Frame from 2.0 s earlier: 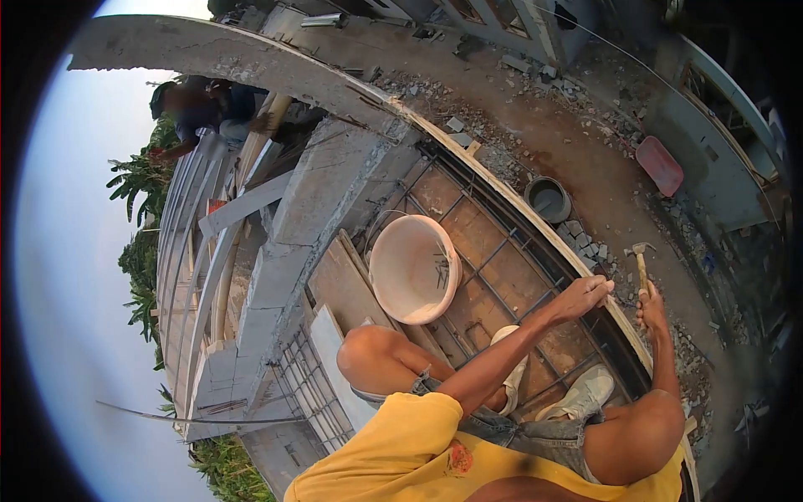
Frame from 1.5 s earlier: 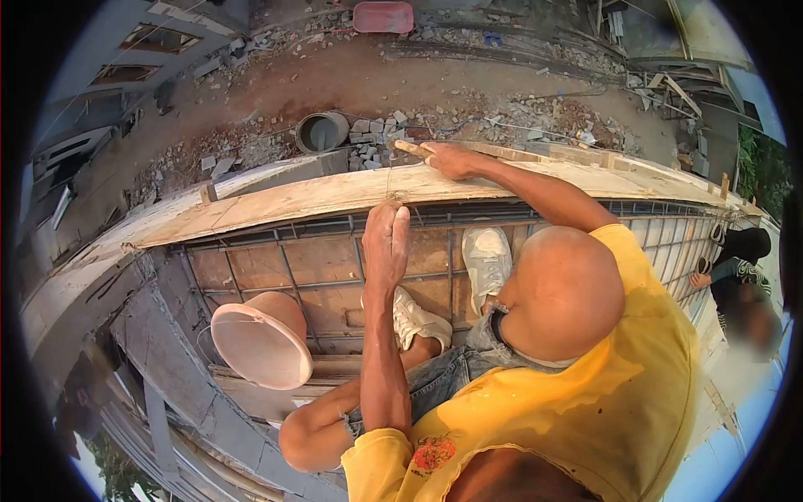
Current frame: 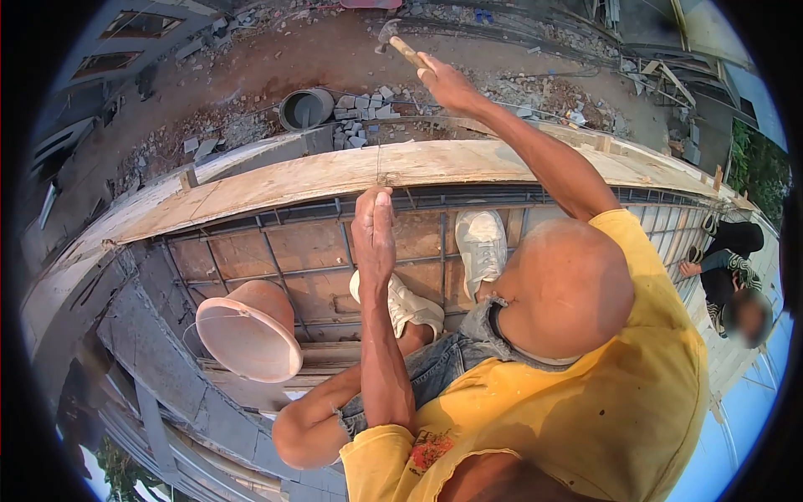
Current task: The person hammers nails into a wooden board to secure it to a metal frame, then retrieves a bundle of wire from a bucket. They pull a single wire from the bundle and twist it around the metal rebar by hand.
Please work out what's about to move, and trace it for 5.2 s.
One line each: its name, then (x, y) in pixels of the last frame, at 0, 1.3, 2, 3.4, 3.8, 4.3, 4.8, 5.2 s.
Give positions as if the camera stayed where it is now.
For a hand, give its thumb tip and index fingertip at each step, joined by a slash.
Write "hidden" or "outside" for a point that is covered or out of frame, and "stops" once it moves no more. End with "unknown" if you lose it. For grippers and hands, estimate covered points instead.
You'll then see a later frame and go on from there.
claw hammer with wooden handle: (403, 48) (412, 17) (393, 114) (406, 58) (402, 75) (497, 86) hidden hidden
thin metal tie wire: (379, 179) (378, 180) (379, 180) (379, 180) (381, 181) (369, 200) (406, 248) (395, 271)
left hand: (381, 197)/(390, 191) (380, 197)/(390, 193) (379, 200)/(387, 195) (379, 200)/(392, 197) (380, 201)/(390, 195) (355, 218)/(371, 213) (415, 288)/(415, 268) (411, 312)/(421, 290)
right hand: (421, 84)/(420, 65) (422, 53)/(426, 36) (411, 112)/(402, 98) (426, 85)/(424, 73) (417, 104)/(414, 93) (514, 132)/(517, 117) (551, 320)/(558, 315) (694, 252)/(704, 226)

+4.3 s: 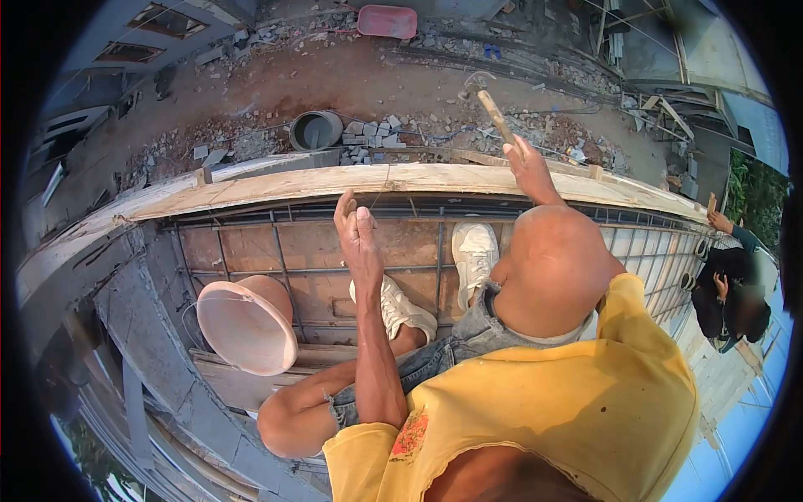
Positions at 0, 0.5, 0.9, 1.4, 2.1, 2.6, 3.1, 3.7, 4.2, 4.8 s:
thin metal tie wire: (378, 197) (406, 244) (396, 258) (395, 261) (404, 249) (403, 226) (405, 214) (410, 211) (415, 218) (415, 222)
left hand: (365, 210)/(378, 210) (413, 281)/(413, 264) (407, 297)/(418, 280) (426, 367)/(430, 347) (353, 300)/(350, 282) (389, 259)/(389, 250) (329, 270)/(320, 257) (419, 281)/(399, 269) (416, 280)/(403, 273) (426, 283)/(414, 280)
right hand: (506, 150)/(510, 139) (540, 337)/(548, 332) (667, 241)/(676, 219) (415, 264)/(403, 253) (424, 293)/(421, 283) (420, 238)/(419, 234) (413, 228)/(411, 224) (410, 237)/(406, 234) (409, 248)/(406, 245) (409, 255)/(411, 254)

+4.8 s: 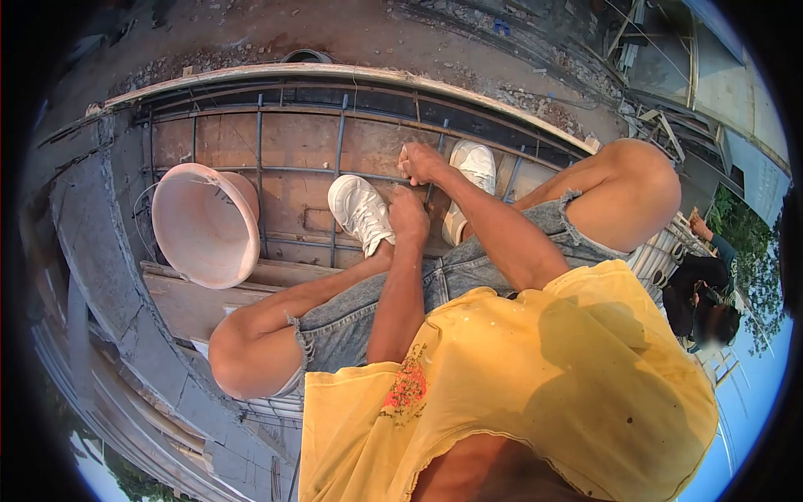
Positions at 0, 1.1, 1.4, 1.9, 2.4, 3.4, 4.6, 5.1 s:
left hand: (415, 201)/(403, 195) (429, 203)/(401, 197) (425, 206)/(403, 201) (419, 228)/(412, 225) (417, 221)/(415, 223) (405, 248)/(403, 247) (423, 208)/(427, 211) (408, 185)/(392, 163)
right hand: (403, 166)/(404, 166) (403, 170)/(408, 172) (403, 168)/(406, 165) (381, 150)/(371, 139) (367, 80)/(365, 78) (423, 100)/(428, 87) (408, 157)/(408, 159) (408, 158)/(407, 157)

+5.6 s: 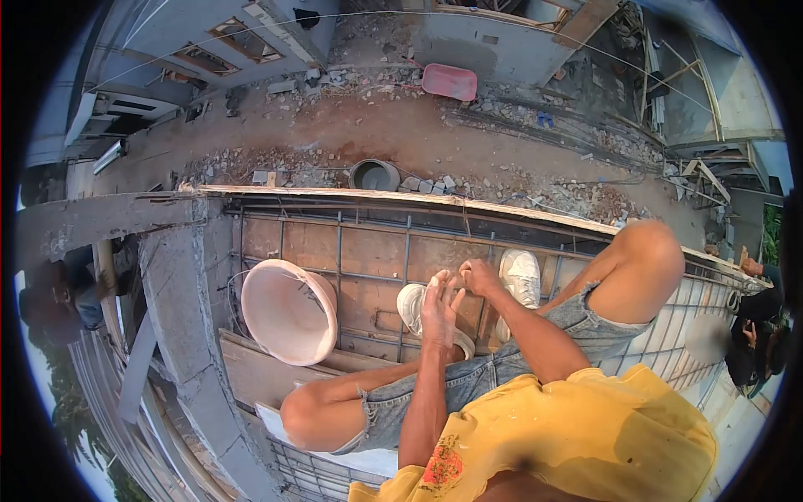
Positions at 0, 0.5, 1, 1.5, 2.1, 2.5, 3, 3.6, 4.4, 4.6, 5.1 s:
left hand: (452, 283)/(450, 271) (465, 284)/(455, 261) (443, 254)/(451, 245) (396, 267)/(406, 254) (450, 277)/(457, 276) (437, 279)/(447, 279) (441, 284)/(453, 285) (466, 293)/(473, 307) (456, 298)/(465, 310) stops
right hand: (463, 272)/(463, 269) (464, 274)/(463, 272) (466, 263)/(470, 256) (455, 287)/(455, 286) (454, 260)/(458, 247) (465, 260)/(470, 248) (457, 257)/(456, 250) (459, 247)/(458, 244) (451, 271)/(451, 267) (450, 274)/(451, 267) (451, 279)/(454, 271)

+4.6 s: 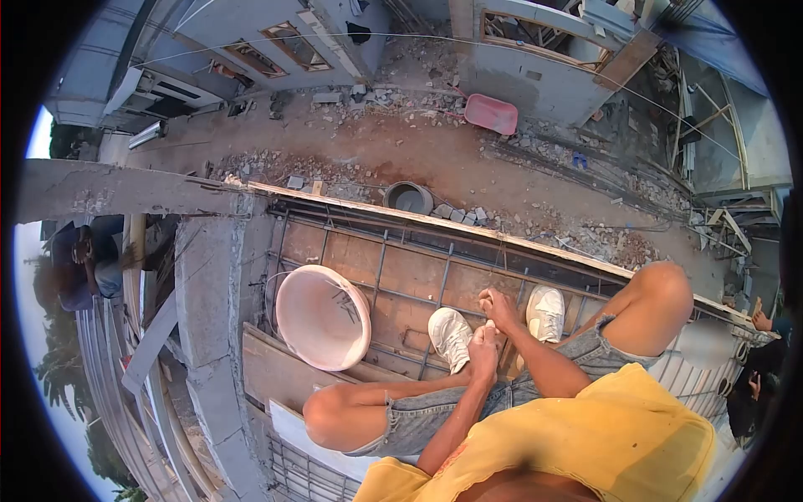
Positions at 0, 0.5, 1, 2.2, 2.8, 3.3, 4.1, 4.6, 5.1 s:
left hand: (489, 322)/(497, 333) (485, 325)/(493, 334) (484, 323)/(492, 331) (476, 330)/(482, 342) (481, 332)/(485, 344) (483, 331)/(488, 345) (473, 328)/(481, 338) (484, 273)/(485, 289) (479, 274)/(477, 272)
right hand: (482, 302)/(483, 296) (482, 307)/(486, 300) (483, 306)/(486, 298) (489, 293)/(493, 286) (490, 284)/(493, 278) (488, 284)/(482, 277) (491, 283)/(488, 278) (487, 308)/(483, 304) (493, 278)/(488, 277)

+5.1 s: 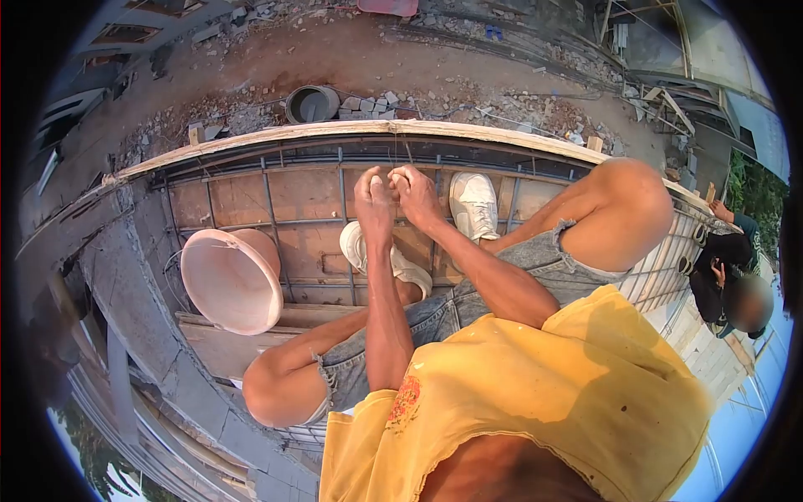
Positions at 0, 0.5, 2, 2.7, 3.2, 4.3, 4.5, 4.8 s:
left hand: (378, 179)/(377, 175) (391, 196)/(390, 188) (400, 176)/(401, 177) (392, 181)/(399, 179) (398, 181)/(397, 176) (387, 182)/(390, 177) stops
right hand: (398, 179)/(392, 178) (387, 177)/(385, 172) (415, 182)/(411, 173) (405, 180)/(403, 181) (403, 177)/(401, 180) (366, 159)/(375, 153) (369, 157)/(377, 152) (371, 167)/(371, 153)

